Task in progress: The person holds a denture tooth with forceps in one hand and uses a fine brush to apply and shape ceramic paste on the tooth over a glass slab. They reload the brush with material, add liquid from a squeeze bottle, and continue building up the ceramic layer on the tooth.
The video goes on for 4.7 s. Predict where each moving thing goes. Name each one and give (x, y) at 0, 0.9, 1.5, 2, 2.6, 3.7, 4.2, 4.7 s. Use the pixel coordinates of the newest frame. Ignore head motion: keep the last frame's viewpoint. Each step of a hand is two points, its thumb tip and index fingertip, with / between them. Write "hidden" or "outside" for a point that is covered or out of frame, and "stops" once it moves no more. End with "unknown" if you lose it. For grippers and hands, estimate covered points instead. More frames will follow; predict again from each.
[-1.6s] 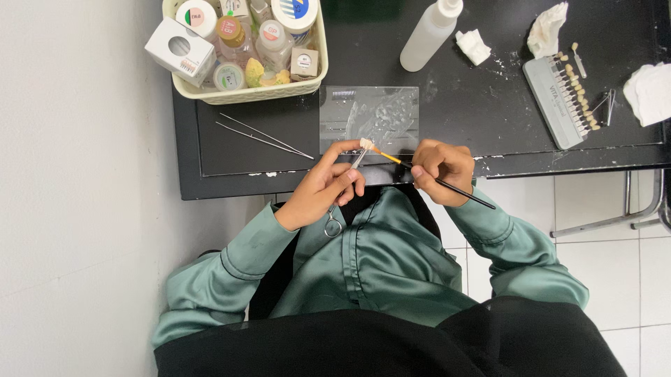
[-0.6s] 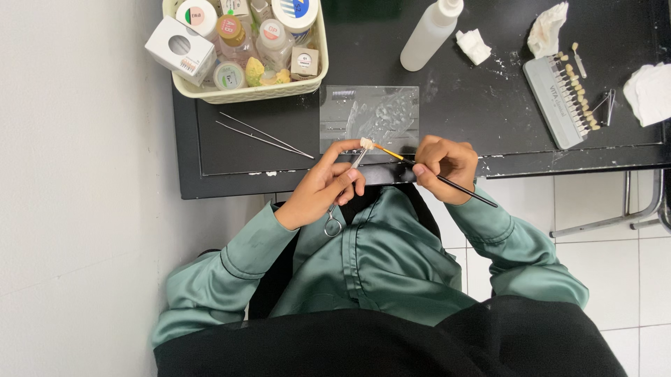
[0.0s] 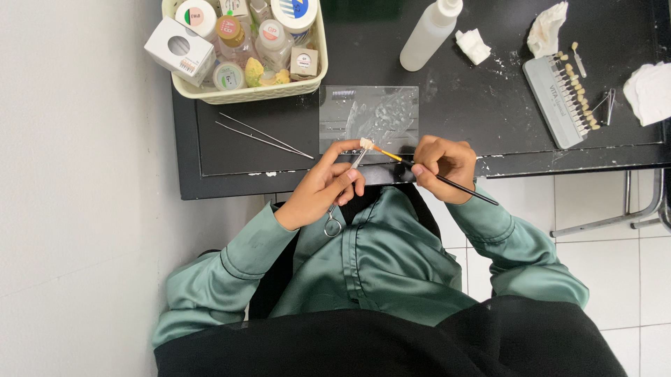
fine brush with black handle: (435, 176) (439, 173) (440, 163) (436, 162) (435, 167) (429, 163) (430, 165) (433, 153)
right hand: (415, 165)/(435, 173) (418, 165)/(440, 170) (423, 152)/(443, 159) (419, 152)/(440, 157) (416, 159)/(440, 164) (413, 156)/(436, 161) (412, 160)/(437, 162) (422, 141)/(440, 147)

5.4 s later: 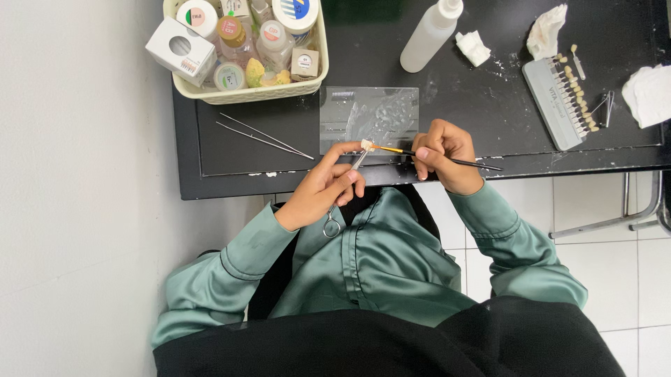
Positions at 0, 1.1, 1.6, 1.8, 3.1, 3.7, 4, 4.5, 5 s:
fine brush with black handle: (435, 157) (444, 160) (441, 163) (442, 170) (427, 169) (427, 164) (427, 160) (435, 159) (434, 157)
right hand: (420, 150)/(444, 153) (427, 150)/(448, 156) (422, 154)/(446, 162) (422, 162)/(445, 167) (415, 171)/(431, 166) (415, 165)/(432, 159) (415, 162)/(433, 155) (423, 160)/(441, 152) (422, 158)/(440, 152)

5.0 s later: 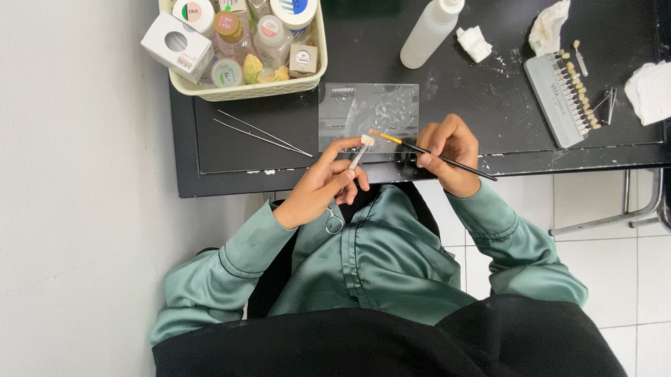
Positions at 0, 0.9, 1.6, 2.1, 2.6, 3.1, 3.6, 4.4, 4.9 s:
fine brush with black handle: (433, 155) (432, 155) (428, 168) (432, 157) (435, 157) (433, 167) (439, 162) stops
right hand: (421, 155)/(439, 150) (419, 157)/(437, 150) (411, 172)/(428, 163) (417, 157)/(435, 152) (420, 158)/(437, 151) (418, 171)/(435, 163) (423, 163)/(441, 154) stops

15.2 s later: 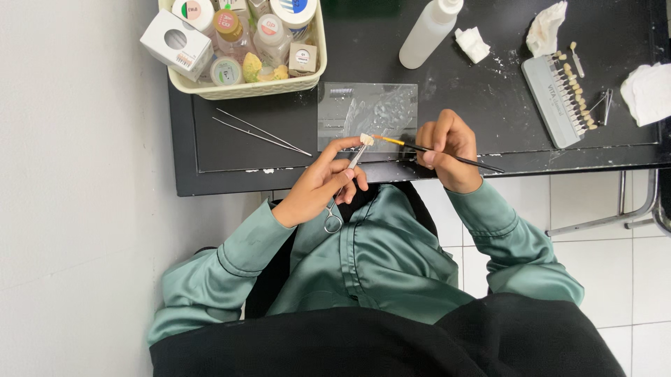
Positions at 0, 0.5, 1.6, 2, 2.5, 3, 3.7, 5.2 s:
fine brush with black handle: (437, 153) (432, 153) (432, 149) (435, 122) (434, 124) (440, 123) stops
right hand: (425, 155)/(442, 147) (419, 157)/(437, 148) (421, 151)/(436, 142) (456, 110)/(436, 121) (453, 111)/(436, 122) (461, 109)/(442, 121) stops

